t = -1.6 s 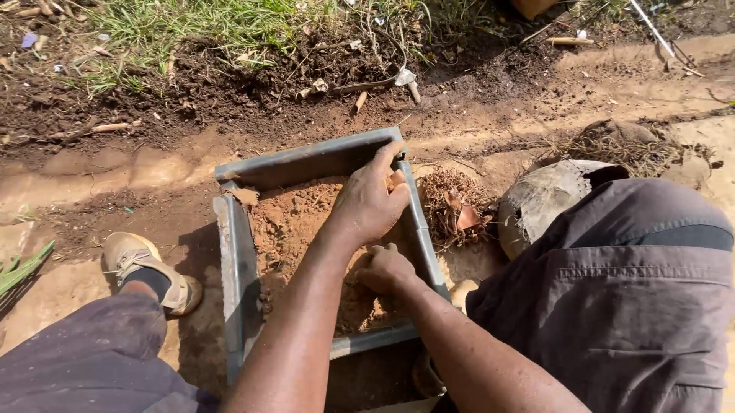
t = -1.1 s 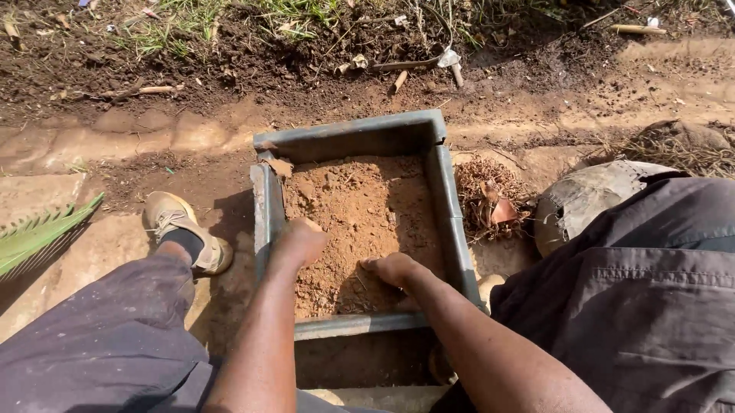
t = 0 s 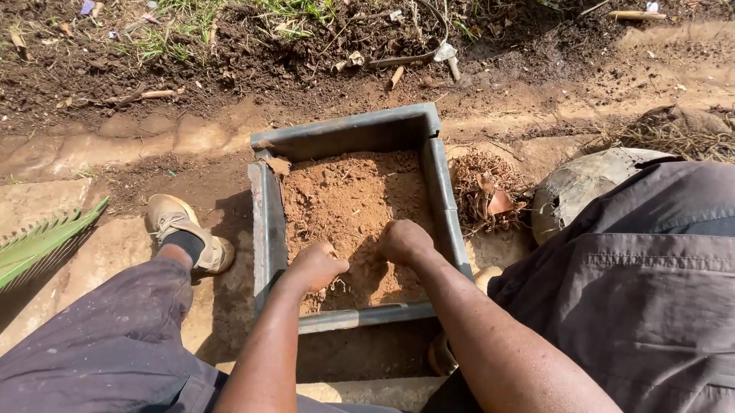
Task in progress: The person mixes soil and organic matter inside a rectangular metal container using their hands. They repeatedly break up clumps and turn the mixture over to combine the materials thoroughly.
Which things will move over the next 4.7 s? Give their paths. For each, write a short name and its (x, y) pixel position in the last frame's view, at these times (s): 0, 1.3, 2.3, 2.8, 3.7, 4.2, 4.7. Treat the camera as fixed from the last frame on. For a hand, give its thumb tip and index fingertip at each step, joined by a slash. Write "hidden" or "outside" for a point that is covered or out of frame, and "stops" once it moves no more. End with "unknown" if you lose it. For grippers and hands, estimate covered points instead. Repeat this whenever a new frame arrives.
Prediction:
thin pale twig: hidden hidden hidden (393, 169) (413, 97) stops
left hand: (345, 270)/(332, 270) (316, 222)/(319, 220) (348, 202)/(349, 209) (378, 144)/(393, 168) (321, 214)/(304, 235) (327, 222)/(320, 242) (348, 220)/(338, 206)
right hand: (375, 252)/(381, 246) (389, 214)/(382, 208) (340, 223)/(344, 224) (399, 177)/(401, 166) (379, 210)/(403, 240) (375, 221)/(378, 237) (363, 186)/(365, 185)

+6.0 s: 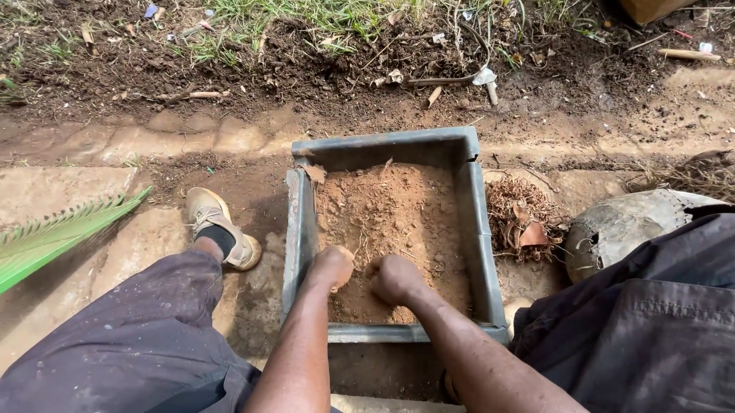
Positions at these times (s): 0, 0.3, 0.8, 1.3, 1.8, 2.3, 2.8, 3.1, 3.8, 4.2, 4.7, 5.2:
small bunch of dry roots: (363, 247) (363, 247) (352, 240) (364, 240) (368, 240) (370, 237) (383, 236) (379, 234) (412, 220) (506, 194) hidden hidden
left hand: (357, 262)/(348, 258) (359, 280)/(364, 271) (343, 230)/(339, 222) (359, 234)/(356, 222) (370, 233)/(370, 234) (367, 207)/(373, 218) (384, 224)/(390, 225) (372, 212)/(382, 224) (428, 195)/(430, 200) (387, 193)/(388, 190) (353, 238)/(352, 232) (372, 225)/(377, 215)
right hand: (370, 278)/(366, 273) (410, 240)/(411, 219) (420, 216)/(413, 211) (405, 242)/(402, 233) (436, 280)/(435, 272) (415, 230)/(416, 228) (410, 230)/(399, 224) (406, 220)/(403, 205) (406, 211)/(399, 209) (500, 179)/(499, 182) (439, 194)/(437, 183) (418, 216)/(417, 208)

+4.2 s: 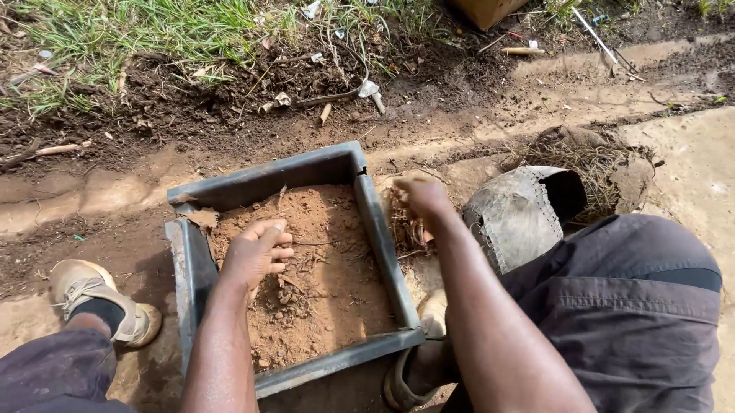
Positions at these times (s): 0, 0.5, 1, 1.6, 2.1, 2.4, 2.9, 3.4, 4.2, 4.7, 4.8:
left hand: (281, 224)/(284, 220) (265, 275)/(264, 269) (279, 259)/(284, 246) (259, 270)/(268, 261) (250, 238)/(253, 237) (285, 241)/(285, 243) (292, 262)/(286, 254) (279, 256)/(286, 248) (276, 253)/(279, 253) (279, 240)/(288, 250) (278, 242)/(286, 249)
right hand: (394, 185)/(394, 188) (339, 212)/(336, 202) (328, 237)/(326, 229) (344, 243)/(345, 238) (314, 254)/(322, 241) (281, 235)/(284, 226) (290, 250)/(297, 254) (287, 253)/(290, 249) (303, 247)/(300, 256) (300, 242)/(297, 247) (300, 242)/(295, 247)

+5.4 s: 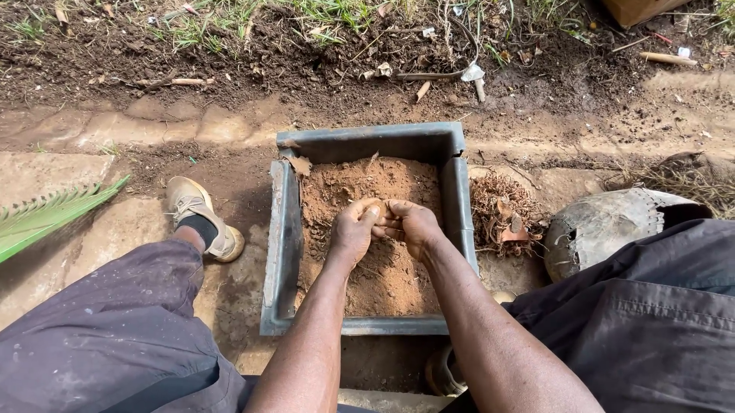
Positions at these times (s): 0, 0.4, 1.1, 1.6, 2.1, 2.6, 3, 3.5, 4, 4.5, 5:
left hand: (374, 208)/(377, 200) (369, 211)/(375, 210) (372, 200)/(370, 210) (368, 212)/(364, 197) (355, 251)/(359, 246) (370, 203)/(367, 215) (355, 203)/(349, 216) (323, 194)/(319, 209) (340, 196)/(336, 210) (338, 207)/(335, 202) (331, 219)/(327, 207)
right hand: (389, 202)/(383, 204) (385, 205)/(385, 200) (373, 209)/(372, 211) (376, 202)/(375, 200) (389, 206)/(392, 191) (368, 210)/(374, 211) (346, 234)/(356, 232) (337, 312)/(334, 315) (392, 210)/(401, 222) (369, 242)/(366, 236) (408, 231)/(399, 231)

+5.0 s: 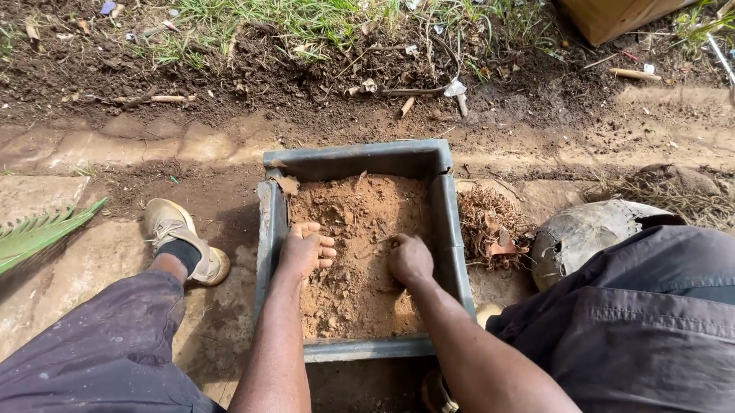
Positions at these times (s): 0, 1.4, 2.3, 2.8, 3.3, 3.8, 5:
left hand: (319, 241)/(314, 228) (309, 254)/(310, 252) (312, 246)/(310, 243) (321, 241)/(324, 237) (330, 240)/(330, 240) (299, 230)/(304, 233) (325, 163)/(345, 159)
right hand: (397, 249)/(387, 250) (388, 243)/(383, 235) (370, 230)/(371, 237) (366, 232)/(358, 228) (386, 243)/(380, 240) (346, 250)/(343, 236) (332, 315)/(339, 315)

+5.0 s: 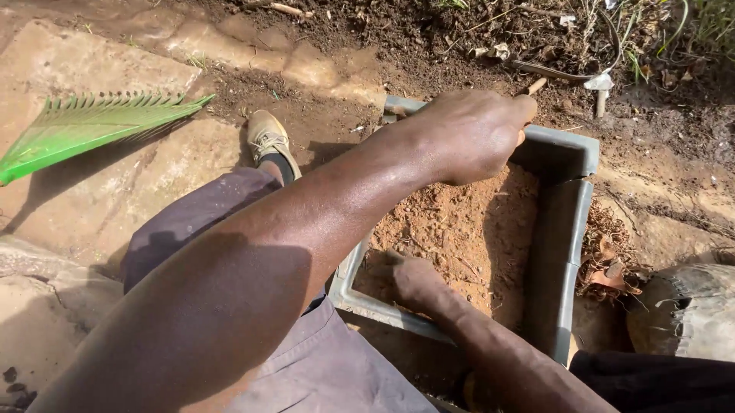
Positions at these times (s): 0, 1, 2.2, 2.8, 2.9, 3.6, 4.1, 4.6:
reddish-brown soil mixture: (448, 235) (439, 247) (446, 240) (440, 236) (444, 235) (442, 239) (443, 238) (439, 243)
left hand: (509, 126)/(526, 128) (527, 76)/(538, 82) (506, 60)/(503, 72) (529, 56)/(524, 73) (523, 57)/(520, 72) (533, 75)/(530, 85) (514, 92)/(516, 102) (510, 98)/(514, 110)
right hand: (399, 277)/(403, 279) (423, 174)/(419, 171) (464, 166)/(479, 166) (465, 207)/(471, 192) (469, 211)/(474, 191) (467, 209)/(475, 216) (452, 223)/(453, 217) (492, 199)/(498, 203)

